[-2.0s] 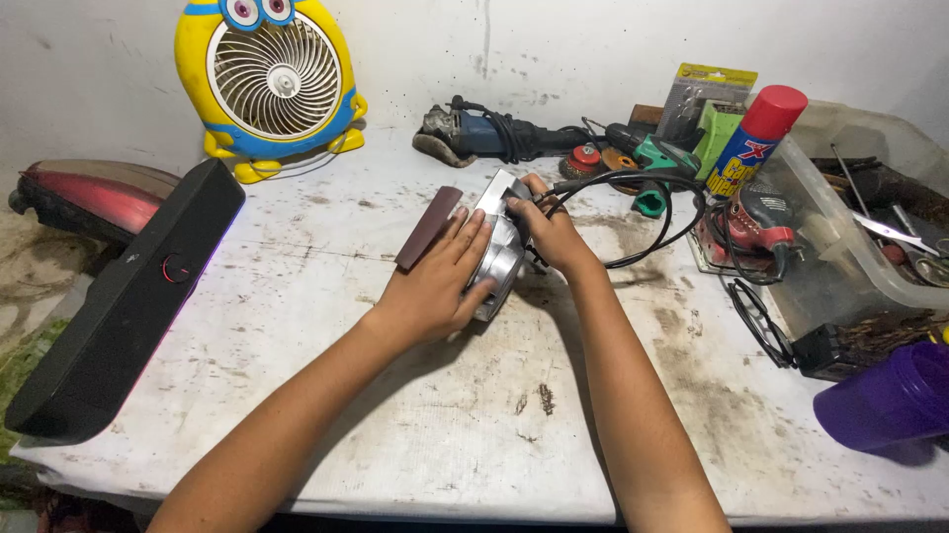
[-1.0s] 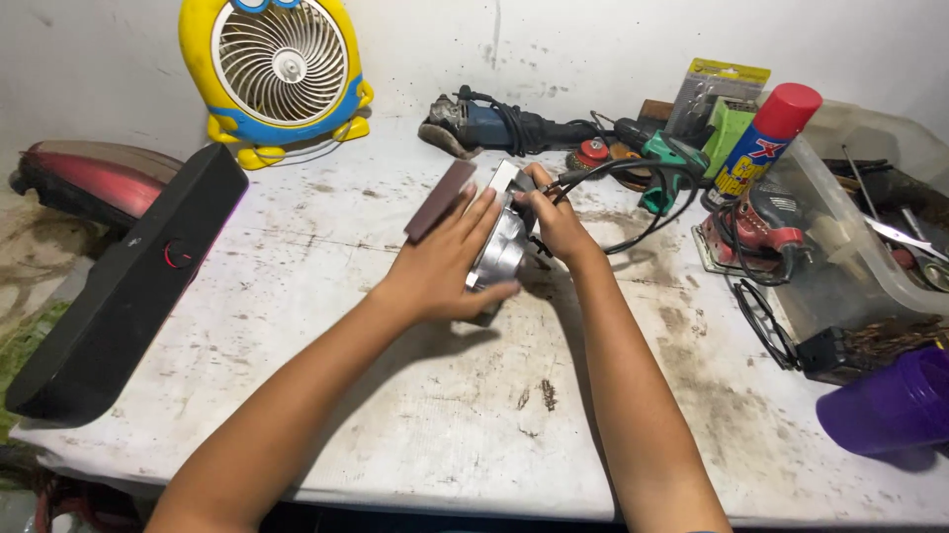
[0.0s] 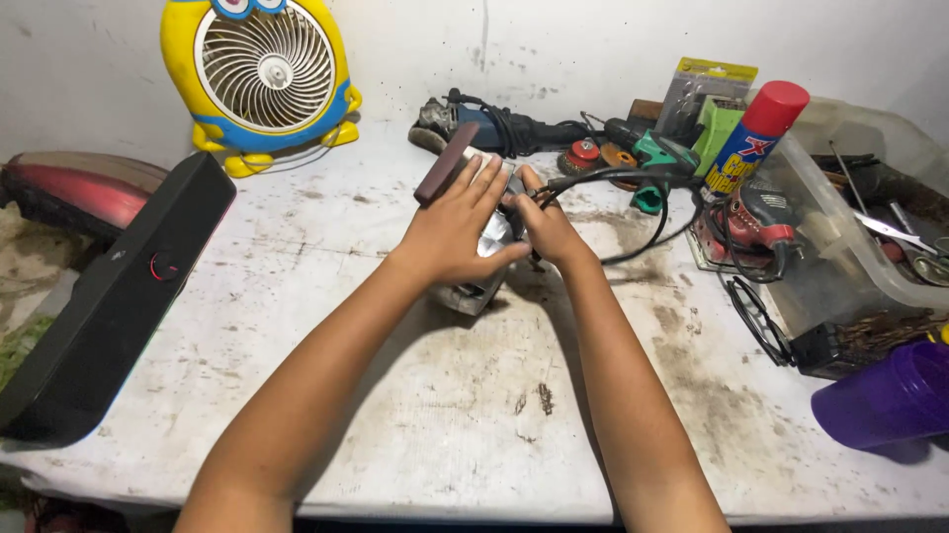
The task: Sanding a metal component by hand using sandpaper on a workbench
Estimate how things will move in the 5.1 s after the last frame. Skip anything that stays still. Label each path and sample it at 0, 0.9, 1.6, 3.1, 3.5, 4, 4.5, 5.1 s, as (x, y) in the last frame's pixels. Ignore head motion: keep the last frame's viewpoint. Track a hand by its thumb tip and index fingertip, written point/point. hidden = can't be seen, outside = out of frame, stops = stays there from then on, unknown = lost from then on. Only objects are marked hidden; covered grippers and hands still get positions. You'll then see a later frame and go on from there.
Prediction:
folded maroon sandpaper: (446, 163) (434, 218) (434, 235) (423, 210) (425, 257) (428, 248) (445, 236) (434, 237)
left hand: (528, 257)/(503, 175) (509, 323)/(488, 223) (513, 337)/(491, 238) (514, 303)/(485, 209) (508, 361)/(482, 250) (514, 345)/(488, 242) (529, 334)/(495, 223) (512, 338)/(487, 234)

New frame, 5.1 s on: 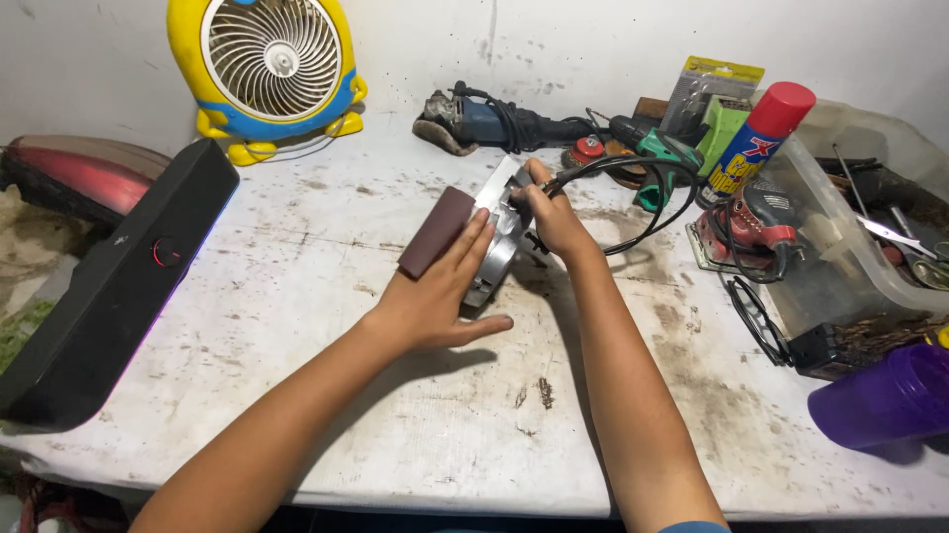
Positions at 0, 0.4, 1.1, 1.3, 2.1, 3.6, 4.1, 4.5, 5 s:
silver metal housing with black cable: (500, 232) (497, 230) (503, 231) (500, 228) (496, 228) (483, 239) stops
folded maroon sandpaper: (436, 231) (453, 171) (464, 175) (442, 188) (462, 154) (412, 189) (402, 189) (406, 235) (417, 211)
left hand: (512, 332)/(489, 229) (525, 273)/(506, 182) (531, 264)/(510, 183) (515, 283)/(496, 197) (530, 242)/(518, 169) (512, 269)/(484, 179) (501, 268)/(470, 183) (499, 322)/(466, 222) (493, 296)/(475, 209)
right hand: (512, 190)/(514, 186) (512, 188)/(515, 182) (531, 194)/(529, 186) (518, 191)/(519, 184) (522, 193)/(522, 186) (501, 197)/(496, 189) (478, 192)/(490, 189) (486, 189)/(490, 185) (486, 189)/(488, 180)

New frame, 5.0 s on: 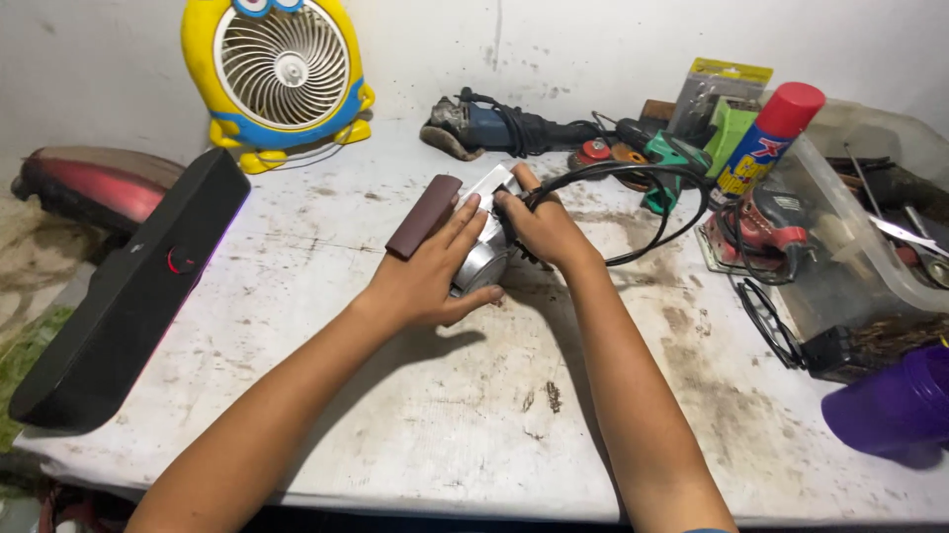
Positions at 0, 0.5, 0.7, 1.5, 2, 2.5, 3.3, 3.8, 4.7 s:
folded maroon sandpaper: (424, 216) (439, 228) (427, 243) (437, 243) (451, 234) (460, 224) (413, 230) (423, 226) (412, 213)
left hand: (499, 299)/(481, 213) (498, 314)/(493, 228) (486, 333)/(480, 244) (488, 335)/(486, 246) (500, 326)/(501, 239) (508, 312)/(510, 228) (474, 318)/(468, 233) (495, 299)/(474, 223) (480, 297)/(473, 216)

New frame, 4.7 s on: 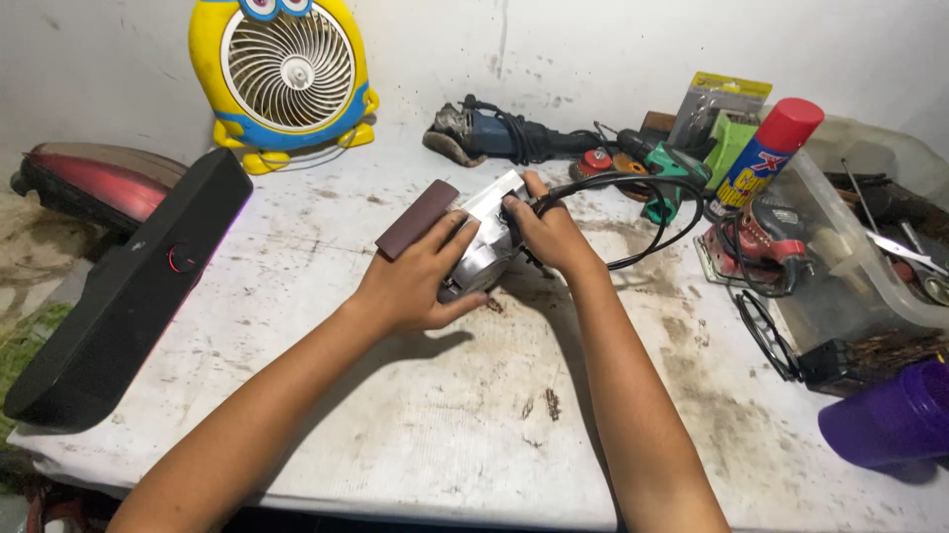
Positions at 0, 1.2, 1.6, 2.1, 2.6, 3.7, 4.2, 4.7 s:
silver metal housing with black cable: (488, 237) (501, 248) (499, 264) (485, 261) (476, 255) (481, 252) (474, 248) (473, 245)
folded maroon sandpaper: (417, 219) (427, 274) (440, 224) (413, 237) (404, 215) (407, 206) (406, 234) (420, 190)
left hand: (483, 304)/(478, 223) (475, 351)/(486, 265) (522, 319)/(501, 227) (506, 330)/(476, 233) (503, 287)/(461, 208) (513, 298)/(474, 210) (495, 328)/(461, 233) (504, 284)/(467, 195)
right hand: (504, 196)/(505, 180) (522, 204)/(522, 199) (497, 207)/(498, 210) (477, 196)/(479, 200) (464, 191)/(462, 193) (492, 201)/(473, 185) stops

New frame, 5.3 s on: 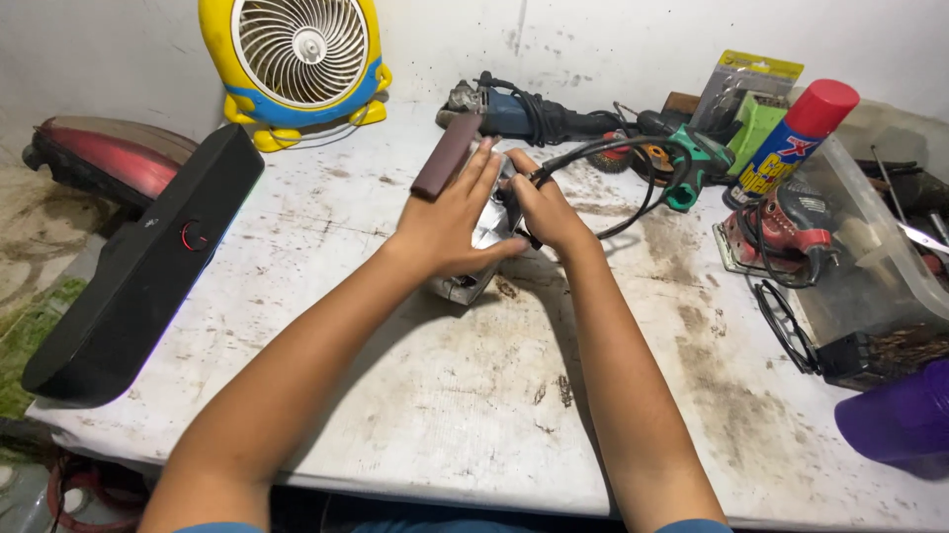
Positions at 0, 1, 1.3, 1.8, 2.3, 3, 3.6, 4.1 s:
folded maroon sandpaper: (446, 157) (401, 220) (414, 201) (412, 216) (445, 156) (405, 211) (428, 185) (438, 170)
left hand: (529, 243)/(493, 159) (482, 326)/(462, 223) (499, 298)/(473, 206) (496, 318)/(470, 218) (528, 241)/(502, 166) (445, 258)/(465, 218) (495, 274)/(485, 193) (510, 255)/(492, 174)

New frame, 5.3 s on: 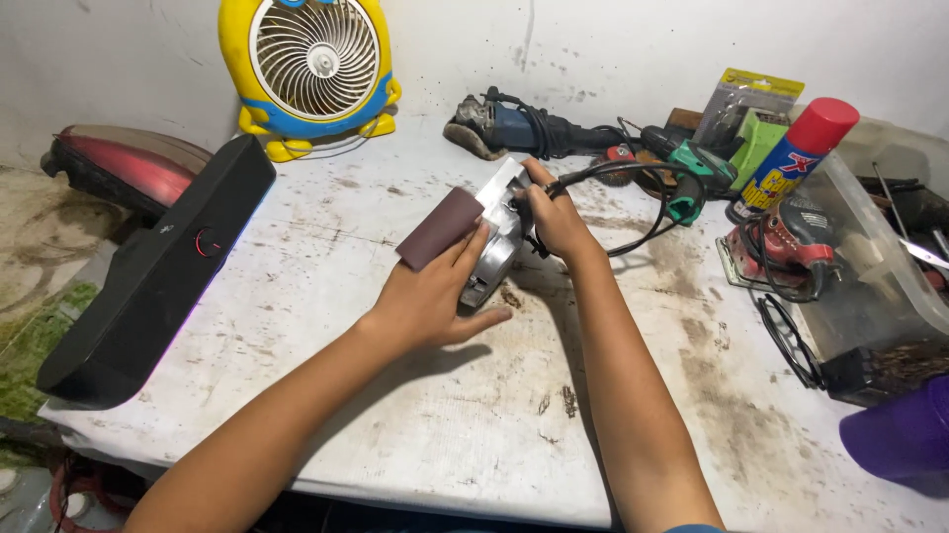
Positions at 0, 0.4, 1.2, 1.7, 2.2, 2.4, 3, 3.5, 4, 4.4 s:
folded maroon sandpaper: (440, 228) (452, 207) (435, 230) (450, 199) (399, 229) (385, 175) (502, 189) (496, 197) (552, 250) (536, 236)
left hand: (508, 324)/(485, 227) (517, 301)/(495, 210) (502, 314)/(480, 227) (515, 288)/(490, 199) (423, 278)/(442, 230) (402, 216)/(417, 168) (491, 208)/(511, 181) (489, 210)/(509, 182) (472, 217)/(471, 182) (467, 231)/(479, 206)
right hand: (516, 192)/(499, 172) (516, 188)/(505, 172) (521, 183)/(505, 163) (522, 185)/(512, 167) (519, 187)/(514, 162) (535, 197)/(530, 174) (549, 221)/(550, 249) (513, 211)/(520, 191) (540, 257)/(546, 250) (498, 301)/(482, 267)

